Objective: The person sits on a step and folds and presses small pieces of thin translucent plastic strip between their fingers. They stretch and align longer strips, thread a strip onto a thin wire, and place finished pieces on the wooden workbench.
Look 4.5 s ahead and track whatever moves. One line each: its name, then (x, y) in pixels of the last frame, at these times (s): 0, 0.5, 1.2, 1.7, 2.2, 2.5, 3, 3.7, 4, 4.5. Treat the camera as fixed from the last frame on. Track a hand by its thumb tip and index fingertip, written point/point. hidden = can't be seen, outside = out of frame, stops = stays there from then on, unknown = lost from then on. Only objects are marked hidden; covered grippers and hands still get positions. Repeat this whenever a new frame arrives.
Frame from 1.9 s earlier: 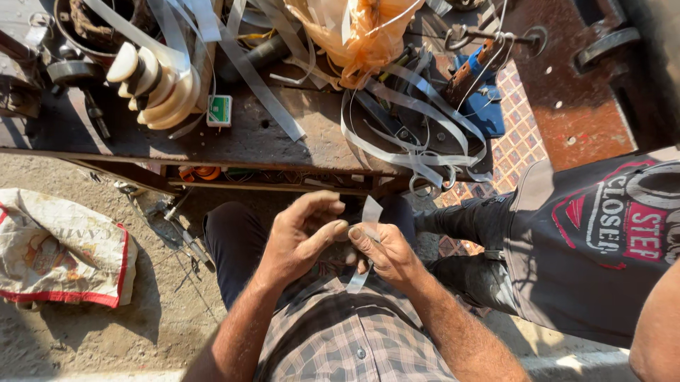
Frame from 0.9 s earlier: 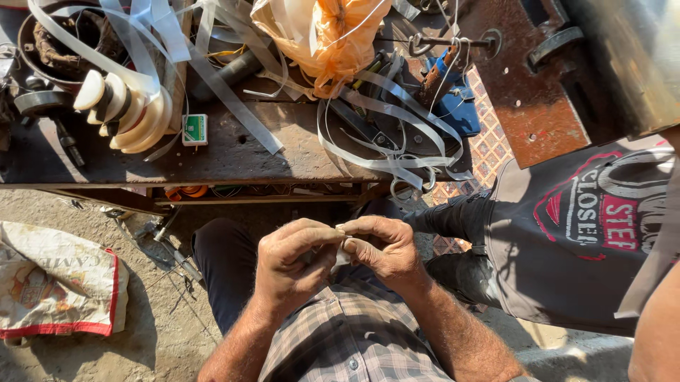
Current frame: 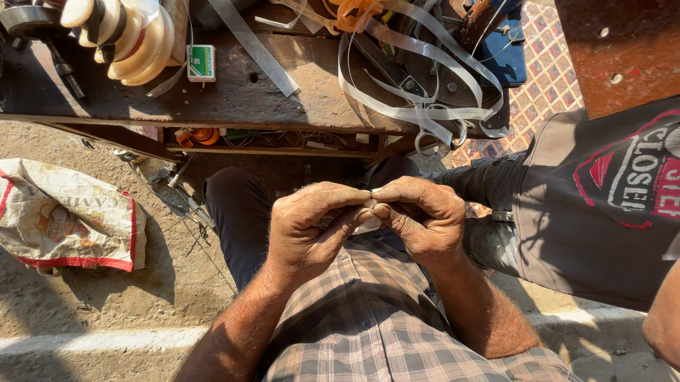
translucent plastic strip: (368, 222) (366, 220) (354, 204) (370, 221) (369, 255) (383, 266) (297, 202) (393, 207) (370, 210) (354, 237)
left hand: (369, 215)/(367, 198) (364, 212)/(362, 200) (350, 202)/(344, 198) (358, 202)/(366, 211) (363, 223)/(359, 211) (361, 212)/(353, 217) (344, 222)/(358, 207) (347, 194)/(322, 134) (345, 154)/(312, 91) (328, 158)/(316, 116)
right hand: (380, 212)/(379, 197) (370, 206)/(372, 202) (366, 196)/(369, 192) (380, 209)/(374, 192) (367, 213)/(363, 201) (368, 210)/(369, 202) (387, 186)/(366, 200) (378, 193)/(361, 213) (361, 218)/(352, 243) (354, 222)/(344, 223)

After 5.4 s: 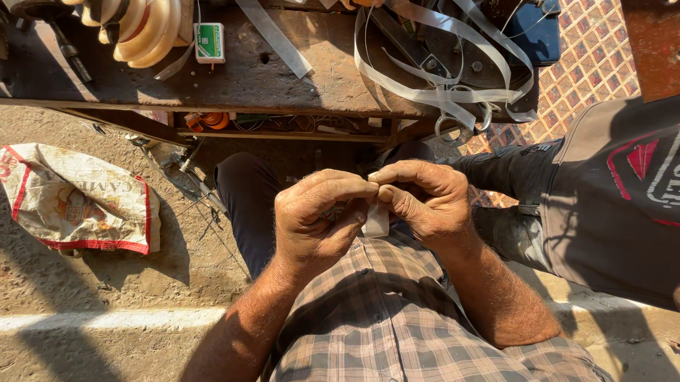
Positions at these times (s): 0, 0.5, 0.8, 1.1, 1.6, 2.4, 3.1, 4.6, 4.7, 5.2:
translucent plastic strip: (376, 220) (375, 219) (379, 220) (363, 222) (353, 217) (384, 233) (379, 222) (367, 188) (361, 182) (352, 172)
left hand: (366, 202)/(369, 190) (370, 208)/(368, 188) (374, 209)/(373, 196) (370, 196)/(369, 178) (380, 196)/(360, 193) (359, 219)/(356, 211) (362, 205)/(355, 205) (289, 189)/(292, 172) (273, 182)/(274, 166) (222, 176)/(226, 166)
right hand: (384, 196)/(377, 181) (384, 200)/(379, 187) (389, 206)/(386, 192) (391, 194)/(381, 180) (377, 185)/(377, 182) (371, 220)/(371, 209) (371, 205)/(374, 199) (397, 208)/(395, 197) (414, 202)/(413, 191) (463, 184)/(465, 171)

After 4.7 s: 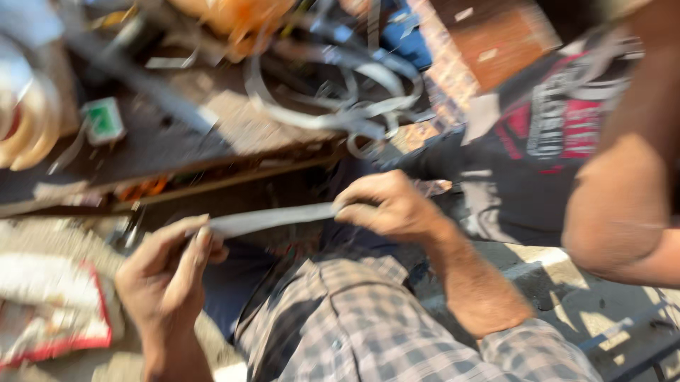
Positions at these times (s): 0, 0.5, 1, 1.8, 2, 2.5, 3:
translucent plastic strip: (273, 218) (264, 210) (276, 195) (286, 29) stops
translucent plastic strip: (149, 83) (149, 83) (149, 83) (149, 83) (151, 77) (226, 156) (287, 189)
left hand: (202, 237)/(199, 221) (146, 247)/(148, 235) (165, 235)/(162, 214) (185, 104)/(141, 69) (174, 73)/(133, 42) (235, 185)/(234, 165) (249, 212)/(228, 187)
right hand: (344, 217)/(341, 207) (387, 187)/(386, 175) (399, 158)/(393, 152) (416, 103)/(438, 69) (418, 119)/(435, 95) (314, 174)/(307, 166) (282, 188)/(277, 195)

